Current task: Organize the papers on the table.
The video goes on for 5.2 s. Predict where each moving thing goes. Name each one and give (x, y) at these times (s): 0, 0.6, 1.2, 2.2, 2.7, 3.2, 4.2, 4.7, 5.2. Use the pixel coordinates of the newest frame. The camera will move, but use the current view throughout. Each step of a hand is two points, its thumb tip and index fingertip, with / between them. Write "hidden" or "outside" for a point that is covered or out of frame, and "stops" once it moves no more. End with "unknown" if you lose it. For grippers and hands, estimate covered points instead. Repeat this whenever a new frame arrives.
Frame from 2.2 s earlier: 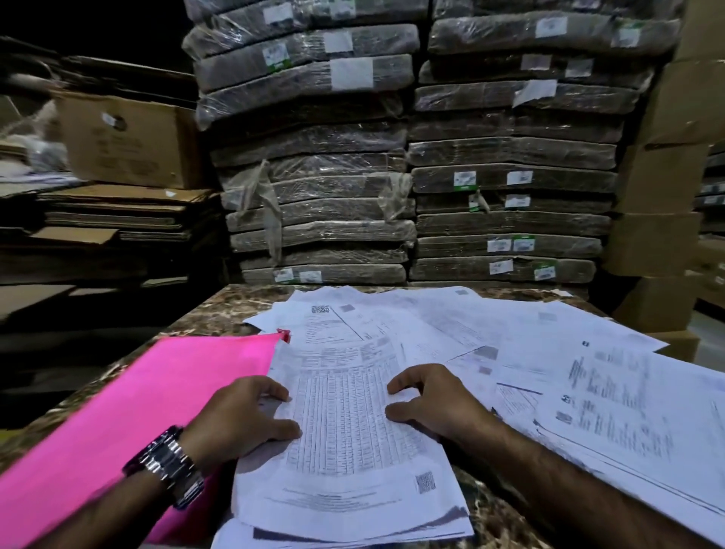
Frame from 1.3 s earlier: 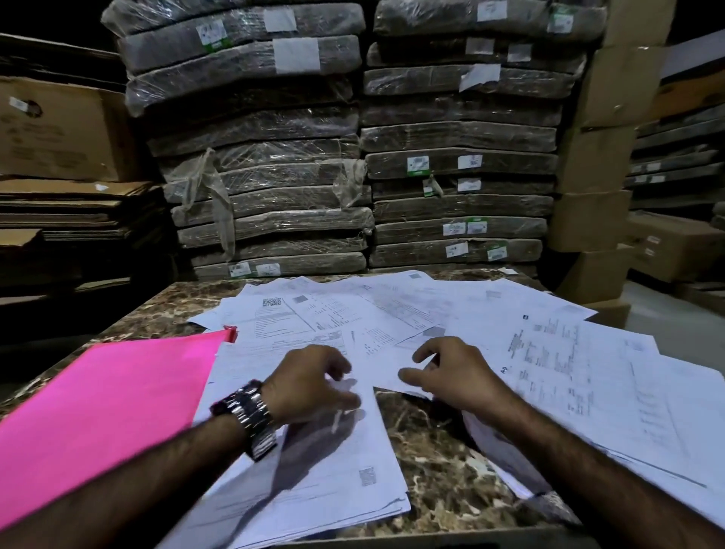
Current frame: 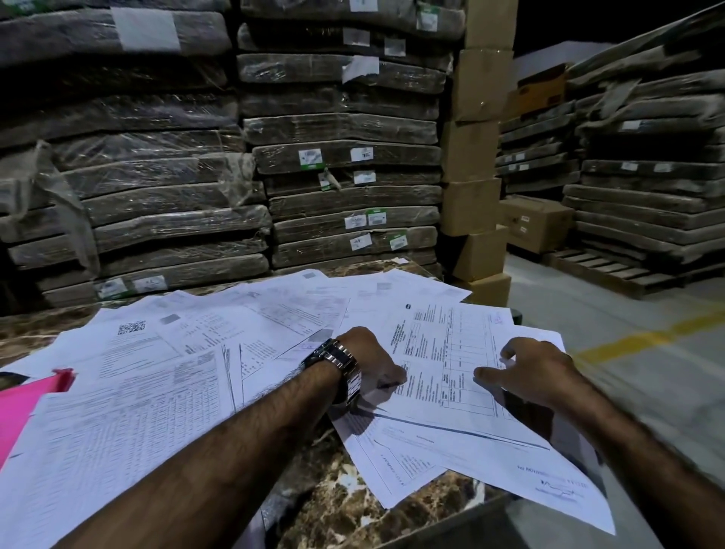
invoice sheets with oval logo: (451, 364) (451, 361) (431, 350) (367, 377) (450, 385) (456, 385) (82, 504) (109, 472) (109, 472)
left hand: (405, 375)/(378, 370) (406, 362)/(391, 357) (372, 355)/(363, 332) (324, 367)/(328, 355) (410, 367)/(408, 344) (416, 358)/(412, 329) (52, 512)/(42, 457) (88, 491)/(78, 454) (409, 398)/(381, 382)
right hand: (474, 365)/(501, 361) (468, 375)/(494, 357) (468, 357)/(488, 348) (414, 374)/(408, 355) (497, 384)/(496, 360) (501, 377)/(500, 355) (186, 457)/(204, 410) (205, 446)/(239, 401) (468, 389)/(493, 387)

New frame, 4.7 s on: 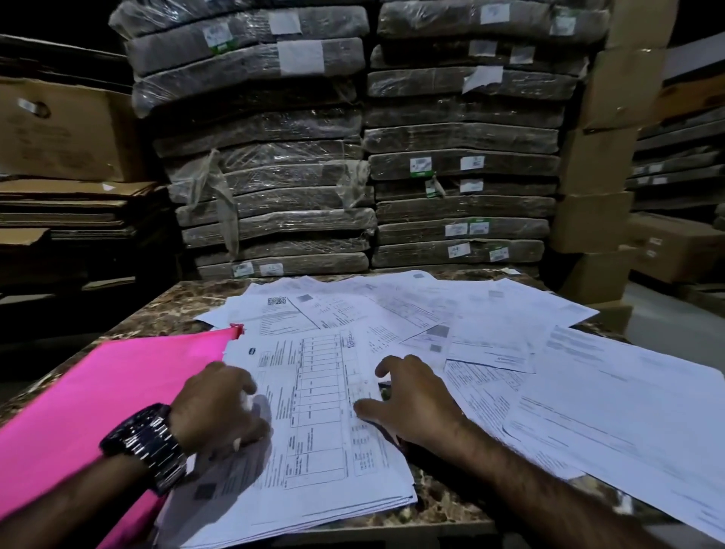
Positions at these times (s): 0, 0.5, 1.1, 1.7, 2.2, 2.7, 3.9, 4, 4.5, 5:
letter with blue signature: (623, 413) (623, 413) (623, 411) (614, 387) (469, 348) (308, 414) (299, 417) (296, 417) (311, 393) (335, 375)
stack of white papers: (300, 441) (300, 441) (300, 441) (300, 441) (300, 441) (300, 441) (293, 429) (290, 427) (303, 400) (330, 380)
left hand: (272, 413)/(261, 385) (540, 397)/(505, 379) (592, 427)/(527, 395) (549, 369)/(544, 340) (410, 339)/(420, 324) (254, 414)/(257, 387) (257, 437)/(246, 400) (256, 437)/(245, 400) (265, 405)/(243, 365) (288, 368)/(292, 352)
right hand: (354, 399)/(376, 371) (607, 402)/(634, 406) (649, 422)/(683, 397) (678, 397)/(670, 378) (515, 339)/(510, 322) (363, 403)/(352, 358) (347, 383)/(355, 337) (341, 389)/(336, 357) (355, 377)/(344, 360) (378, 355)/(370, 338)

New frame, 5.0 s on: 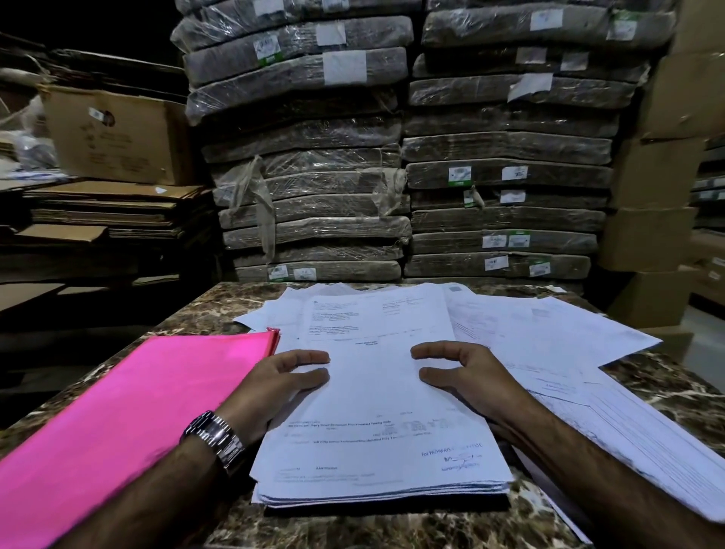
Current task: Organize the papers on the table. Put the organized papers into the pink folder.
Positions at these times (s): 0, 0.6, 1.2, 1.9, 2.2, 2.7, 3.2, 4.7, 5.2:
pink zip folder: (130, 421) (130, 421) (130, 421) (130, 421) (136, 408) (148, 397) (191, 392) (243, 350) (248, 346)
letter with blue signature: (374, 391) (374, 407) (369, 406) (350, 364) (353, 365) (358, 370) (368, 349) (380, 362) (377, 364)
stack of white papers: (374, 398) (374, 411) (368, 409) (346, 365) (350, 362) (355, 365) (367, 345) (379, 354) (375, 357)
left hand: (326, 379)/(330, 362) (329, 393)/(337, 382) (328, 401)/(336, 385) (300, 364)/(293, 346) (265, 345)/(276, 330) (268, 334)/(266, 336) (259, 355)/(264, 327) (280, 385)/(293, 392) (283, 395)/(288, 399)
right hand: (419, 374)/(411, 354) (414, 385)/(406, 370) (408, 388)/(398, 377) (389, 367)/(378, 348) (394, 368)/(384, 349) (396, 370)/(386, 351) (407, 348)/(399, 328) (415, 366)/(406, 349) (411, 368)/(403, 350)

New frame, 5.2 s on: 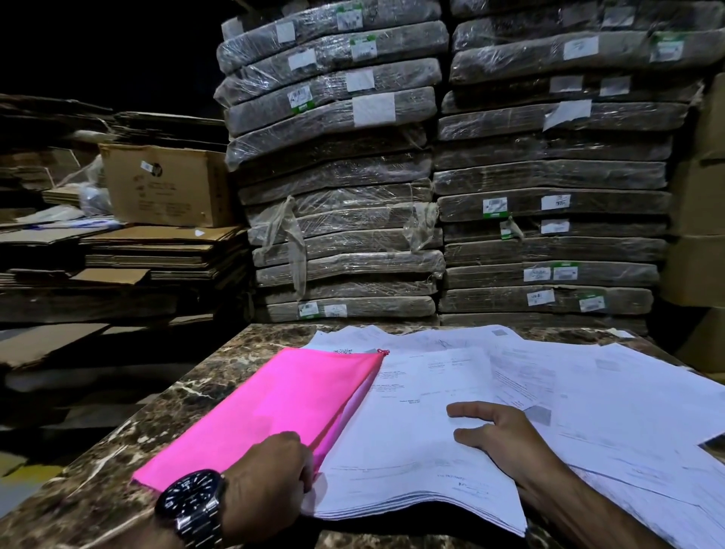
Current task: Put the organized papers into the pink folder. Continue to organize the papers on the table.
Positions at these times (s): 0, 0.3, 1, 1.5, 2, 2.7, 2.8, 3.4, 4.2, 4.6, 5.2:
pink zip folder: (272, 417) (273, 417) (262, 427) (284, 432) (261, 448) (174, 472) (176, 471) (203, 452) stops
letter with blue signature: (417, 432) (411, 433) (395, 435) (379, 444) hidden hidden hidden hidden hidden hidden hidden
stack of white papers: (417, 436) (411, 436) (395, 439) (377, 450) (322, 489) (241, 518) (244, 517) hidden hidden hidden hidden
printed form sheets with QR code: hidden hidden (445, 391) (445, 391) (445, 391) (445, 391) (445, 391) (445, 391) (456, 393) (456, 389) (474, 399)
left hand: (311, 471)/(316, 474) (316, 478)/(314, 463) (327, 435)/(316, 430) (341, 431)/(328, 443) (327, 416)/(311, 436) (244, 436)/(230, 458) (246, 439)/(234, 463) (321, 418)/(308, 409) (446, 414)/(411, 403) (440, 414)/(414, 394) (433, 419)/(429, 374)
right hand: (457, 439)/(447, 417) (454, 444)/(442, 418) (423, 443)/(414, 418) (379, 434)/(371, 415) (327, 446)/(307, 444) (246, 445)/(251, 428) (250, 450)/(256, 430) (355, 415)/(335, 405) (491, 378)/(512, 375) (501, 366)/(502, 366) (520, 382)/(517, 381)

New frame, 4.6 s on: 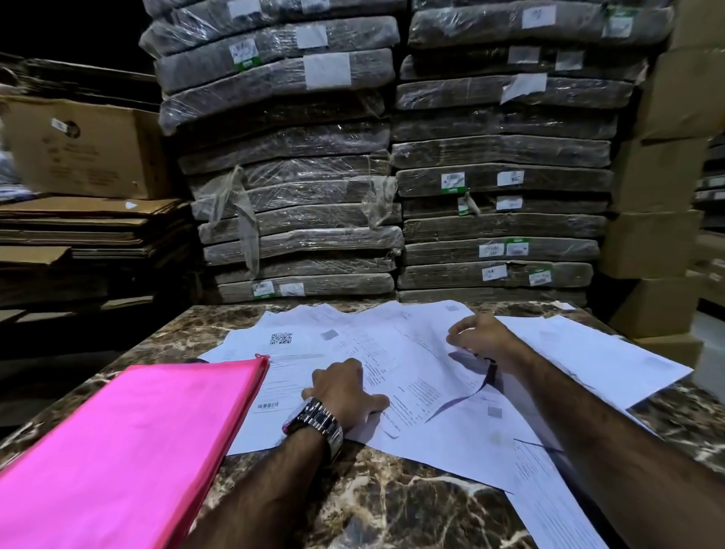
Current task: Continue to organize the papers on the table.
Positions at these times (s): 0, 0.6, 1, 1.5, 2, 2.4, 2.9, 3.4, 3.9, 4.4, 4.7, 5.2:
printed form sheets with QR code: (406, 368) (423, 377) (423, 374) (435, 384) (432, 395) (427, 378) (434, 371) (424, 411) (407, 461) (368, 539) (372, 491) (372, 491)
letter with blue signature: (544, 353) (544, 353) (544, 353) (544, 353) (544, 353) (544, 353) (544, 353) (544, 353) (544, 353) (544, 353) (544, 353) (536, 380)
left hand: (387, 394)/(363, 375) (381, 400)/(378, 354) (362, 369)/(363, 346) (357, 377)/(348, 376) (378, 390)/(361, 385) (362, 373)/(353, 380) (377, 393)/(365, 396) (380, 386)/(373, 365) (358, 440)/(350, 396) (321, 512)/(305, 451) (349, 488)/(324, 427) (525, 433)/(501, 399)
right hand: (450, 343)/(451, 343) (468, 358)/(465, 357) (472, 361)/(475, 358) (494, 394)/(505, 400) (476, 395)/(499, 396) (477, 391)/(507, 395) (484, 375)/(488, 363) (474, 398)/(465, 373) (455, 424)/(449, 398) (428, 474)/(439, 429) (458, 424)/(479, 403) (581, 389)/(592, 407)

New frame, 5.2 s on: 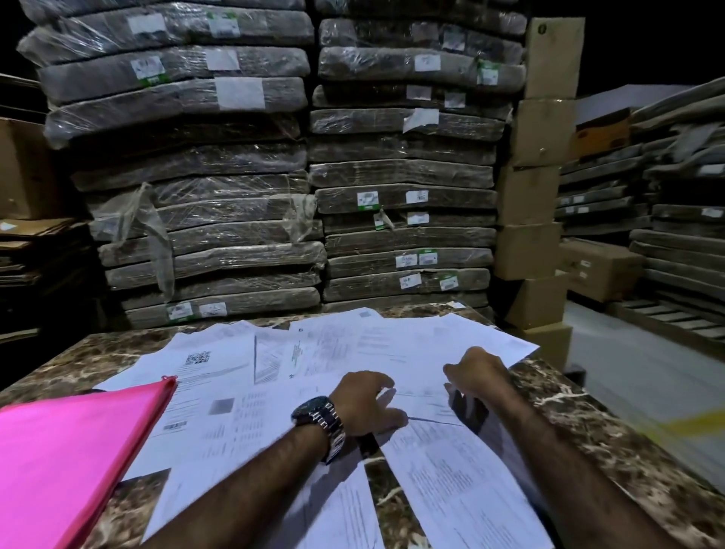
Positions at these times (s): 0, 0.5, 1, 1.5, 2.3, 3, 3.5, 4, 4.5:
letter with blue signature: (410, 364) (414, 353) (417, 343) (399, 364) (259, 497) (264, 510) (263, 459) stops
printed form with square logo: hidden hidden (406, 373) (406, 373) (406, 373) (406, 373) (406, 373) (402, 350) (411, 348)
left hand: (408, 410)/(393, 387) (385, 390)/(383, 396) (366, 356)/(356, 336) (349, 346)/(356, 343) (219, 476)/(211, 436) (232, 467)/(218, 434) (380, 374)/(358, 382) (387, 383)/(355, 368) (385, 358)/(364, 367)
right hand: (451, 369)/(458, 382) (443, 351)/(448, 359) (459, 358)/(454, 348) (442, 362)/(432, 343) (338, 461)/(334, 435) (332, 457)/(345, 428) (426, 371)/(461, 365) (426, 339)/(443, 343) (450, 352)/(444, 339)

